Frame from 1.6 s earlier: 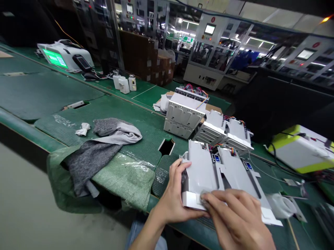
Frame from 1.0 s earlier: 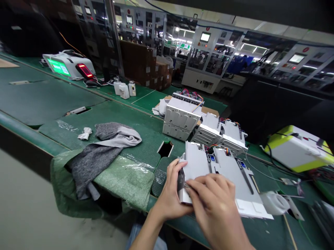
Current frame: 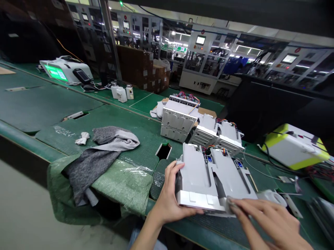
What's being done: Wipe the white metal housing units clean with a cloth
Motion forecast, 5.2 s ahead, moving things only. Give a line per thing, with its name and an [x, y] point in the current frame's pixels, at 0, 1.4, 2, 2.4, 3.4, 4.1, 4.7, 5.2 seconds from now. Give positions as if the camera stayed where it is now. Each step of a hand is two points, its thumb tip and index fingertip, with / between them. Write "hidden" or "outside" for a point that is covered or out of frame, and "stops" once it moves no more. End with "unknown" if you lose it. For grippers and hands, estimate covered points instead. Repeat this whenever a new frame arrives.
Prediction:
small grey wiping cloth: [229, 205] [212, 200] [207, 190] [208, 195] [214, 197] [217, 201] [216, 197] [217, 204]
right hand: [232, 214]/[228, 203] [214, 200]/[209, 193] [214, 198]/[210, 192] [213, 200]/[208, 193] [222, 203]/[217, 195] [227, 207]/[217, 199] [228, 205]/[217, 199] [224, 211]/[221, 204]

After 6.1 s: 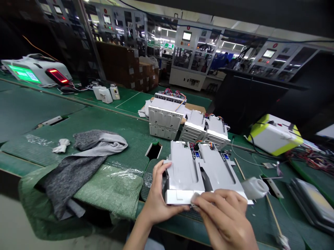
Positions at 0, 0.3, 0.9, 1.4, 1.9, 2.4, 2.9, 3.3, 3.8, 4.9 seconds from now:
small grey wiping cloth: [194, 201] [203, 197] [178, 183] [196, 184] [178, 184] [195, 185] [172, 184] [195, 182] [196, 184] [214, 208]
left hand: [189, 211]/[169, 165] [189, 211]/[169, 165] [190, 214]/[169, 165] [190, 214]/[169, 165] [190, 214]/[169, 165] [190, 214]/[170, 166] [189, 208]/[168, 166] [189, 216]/[168, 164] [185, 213]/[168, 164] [177, 203]/[185, 201]
right hand: [205, 206]/[199, 201] [210, 202]/[207, 196] [186, 186]/[182, 185] [192, 184]/[188, 185] [189, 184]/[184, 186] [191, 184]/[185, 184] [177, 184]/[172, 187] [198, 187]/[193, 184] [202, 189]/[197, 185] [217, 216]/[212, 214]

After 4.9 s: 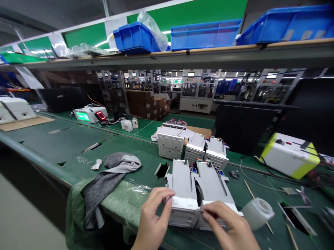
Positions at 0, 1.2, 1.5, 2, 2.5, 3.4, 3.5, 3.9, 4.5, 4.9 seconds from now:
small grey wiping cloth: [201, 210] [186, 210] [158, 196] [186, 200] [187, 199] [188, 200] [188, 208] [178, 191] [170, 188] [173, 195]
left hand: [170, 199]/[176, 197] [180, 225]/[192, 221] [154, 203]/[160, 193] [183, 199]/[190, 201] [184, 197]/[189, 199] [183, 200]/[190, 201] [184, 205]/[190, 211] [172, 192]/[178, 188] [165, 188]/[170, 190] [171, 197]/[177, 195]
right hand: [204, 217]/[200, 216] [230, 203]/[229, 200] [231, 202]/[231, 194] [231, 201]/[229, 196] [232, 203]/[228, 198] stops

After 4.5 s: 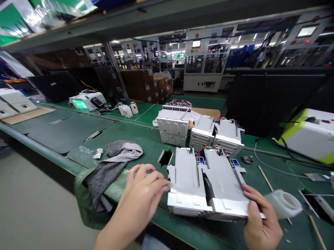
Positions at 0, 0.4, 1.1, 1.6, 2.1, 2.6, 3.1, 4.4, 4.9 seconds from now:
small grey wiping cloth: [170, 186] [175, 195] [167, 197] [182, 203] [194, 212] [207, 205] stops
left hand: [164, 186]/[170, 188] [171, 198]/[179, 195] [162, 203]/[170, 198] [177, 204]/[184, 202] [183, 208]/[193, 205] [207, 211]/[213, 204] [207, 210]/[211, 205] [199, 203]/[210, 203] [200, 202]/[210, 205]
right hand: [250, 202]/[244, 196] [250, 202]/[244, 196] [251, 202]/[244, 196] [251, 202]/[244, 196] [245, 204]/[239, 191] [234, 216]/[229, 201] [234, 217]/[229, 203] stops

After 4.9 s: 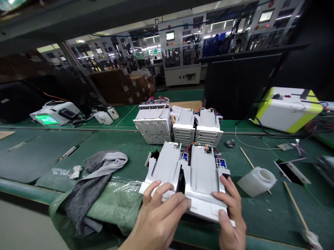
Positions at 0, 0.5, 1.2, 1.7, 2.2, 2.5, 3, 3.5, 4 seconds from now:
small grey wiping cloth: [188, 203] [189, 201] [187, 201] [189, 211] [196, 215] [197, 215] [184, 210] [190, 198] [188, 203]
left hand: [181, 204]/[192, 205] [182, 204]/[192, 204] [179, 206]/[188, 200] [184, 214]/[192, 207] [192, 219]/[198, 212] [191, 219]/[198, 212] [179, 216]/[189, 209] [188, 206]/[195, 198] [186, 206]/[192, 205]

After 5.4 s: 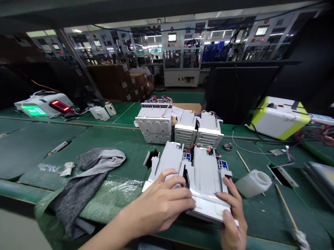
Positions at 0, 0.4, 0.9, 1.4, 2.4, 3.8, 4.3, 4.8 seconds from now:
small grey wiping cloth: [193, 205] [192, 218] [210, 213] [215, 207] [210, 210] [216, 208] [218, 219] [230, 221]
left hand: [187, 204]/[197, 208] [183, 213]/[194, 216] [209, 219]/[213, 211] [218, 215]/[217, 205] [214, 218]/[218, 210] [213, 217]/[216, 210] [214, 222]/[220, 217] [229, 229]/[232, 220]
right hand: [223, 209]/[217, 197] [223, 209]/[217, 197] [222, 208]/[216, 196] [222, 207]/[217, 196] [222, 208]/[217, 197] [222, 209]/[216, 196] [233, 216]/[216, 195] [236, 214]/[217, 196]

